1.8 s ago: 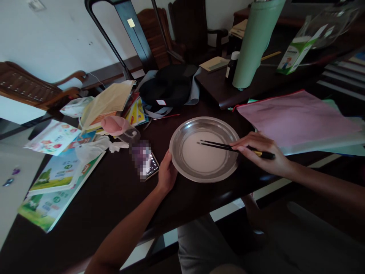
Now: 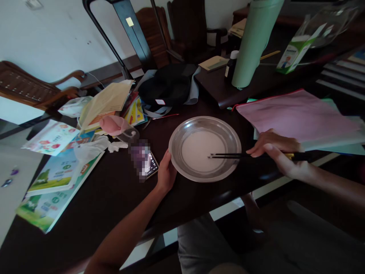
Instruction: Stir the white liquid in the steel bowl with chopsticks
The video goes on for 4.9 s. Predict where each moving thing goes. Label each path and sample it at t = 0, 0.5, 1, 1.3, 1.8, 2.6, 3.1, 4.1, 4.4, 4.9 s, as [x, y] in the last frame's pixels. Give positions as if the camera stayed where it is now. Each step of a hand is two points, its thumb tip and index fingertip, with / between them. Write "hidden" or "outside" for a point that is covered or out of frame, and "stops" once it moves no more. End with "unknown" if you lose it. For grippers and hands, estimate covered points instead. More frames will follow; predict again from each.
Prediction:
pair of black chopsticks: [253, 156] [236, 149] [245, 161] [233, 154] [244, 161] [241, 161] [251, 152] [241, 160] [235, 150] [237, 160]
right hand: [262, 147]/[252, 160] [237, 149]/[233, 152] [248, 155]/[240, 164] [235, 155]/[230, 158] [246, 156]/[238, 163] [243, 157]/[238, 162] [252, 146]/[247, 155] [243, 156]/[238, 162] [235, 151]/[231, 154] [239, 157]/[234, 163]

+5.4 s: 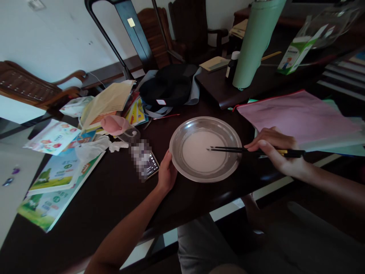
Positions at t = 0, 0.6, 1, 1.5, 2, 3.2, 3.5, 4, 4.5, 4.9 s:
pair of black chopsticks: [257, 151] [237, 148] [252, 157] [241, 149] [241, 161] [234, 150] [260, 152] [233, 149] [252, 160] [233, 150]
right hand: [256, 144]/[250, 154] [237, 149]/[233, 152] [254, 149]/[247, 159] [241, 148]/[237, 152] [241, 158]/[238, 163] [234, 150]/[229, 153] [260, 143]/[251, 155] [234, 150]/[229, 152] [256, 152]/[247, 162] [234, 152]/[229, 154]

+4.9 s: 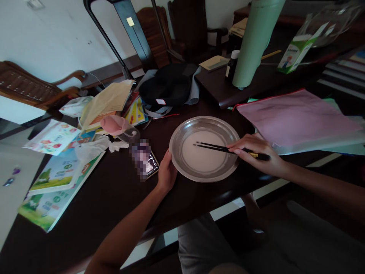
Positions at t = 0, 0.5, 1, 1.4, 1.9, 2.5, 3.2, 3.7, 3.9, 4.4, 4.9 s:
pair of black chopsticks: [233, 150] [248, 161] [250, 149] [235, 161] [250, 157] [248, 149] [248, 151] [231, 150] [249, 152] [227, 155] [250, 158]
left hand: [172, 151]/[178, 146] [172, 151]/[178, 147] [172, 151]/[177, 147] [172, 151]/[179, 146] [178, 156]/[170, 139] [175, 153]/[176, 142] stops
right hand: [234, 151]/[229, 153] [251, 153]/[243, 162] [250, 143]/[244, 152] [238, 158]/[233, 163] [252, 150]/[245, 159] [248, 143]/[242, 152] [250, 146]/[242, 154] [233, 150]/[228, 153] [252, 145]/[244, 154] [229, 155]/[224, 157] [255, 149]/[246, 161]

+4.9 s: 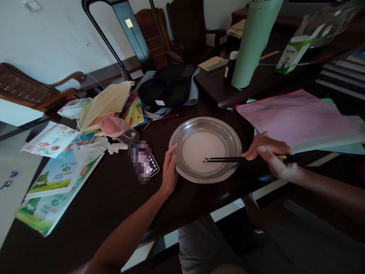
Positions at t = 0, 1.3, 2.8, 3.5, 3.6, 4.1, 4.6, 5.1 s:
pair of black chopsticks: [250, 159] [234, 149] [228, 154] [229, 158] [229, 153] [245, 162] [245, 147] [230, 156]
right hand: [255, 150]/[246, 162] [236, 148]/[232, 152] [230, 155]/[226, 157] [231, 159]/[227, 162] [230, 154]/[226, 157] [246, 154]/[240, 163] [246, 143]/[241, 152] [231, 155]/[227, 158]

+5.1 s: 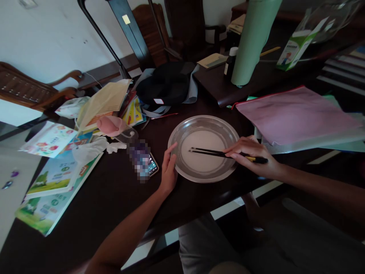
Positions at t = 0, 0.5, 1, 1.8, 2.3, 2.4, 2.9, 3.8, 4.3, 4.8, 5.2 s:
pair of black chopsticks: [229, 155] [254, 156] [237, 147] [239, 148] [234, 161] [230, 157] [253, 158] [247, 162] [252, 151] [230, 155] [254, 153]
right hand: [231, 154]/[227, 157] [260, 144]/[251, 158] [238, 146]/[235, 151] [239, 147]/[235, 153] [237, 159]/[233, 165] [231, 158]/[228, 161] [261, 147]/[250, 161] [250, 155]/[243, 165] [252, 145]/[245, 155] [231, 155]/[229, 158] [256, 147]/[248, 157]

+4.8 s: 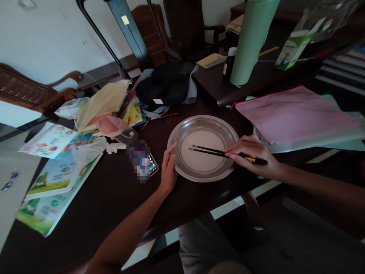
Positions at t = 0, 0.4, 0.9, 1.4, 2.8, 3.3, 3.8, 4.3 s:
pair of black chopsticks: [229, 155] [252, 152] [228, 152] [244, 161] [255, 153] [229, 149] [254, 159] [237, 148]
right hand: [230, 155]/[228, 158] [254, 146]/[247, 156] [230, 155]/[225, 155] [247, 155]/[239, 163] [256, 144]/[248, 156] [230, 150]/[226, 153] [254, 150]/[246, 162] [237, 146]/[234, 151]

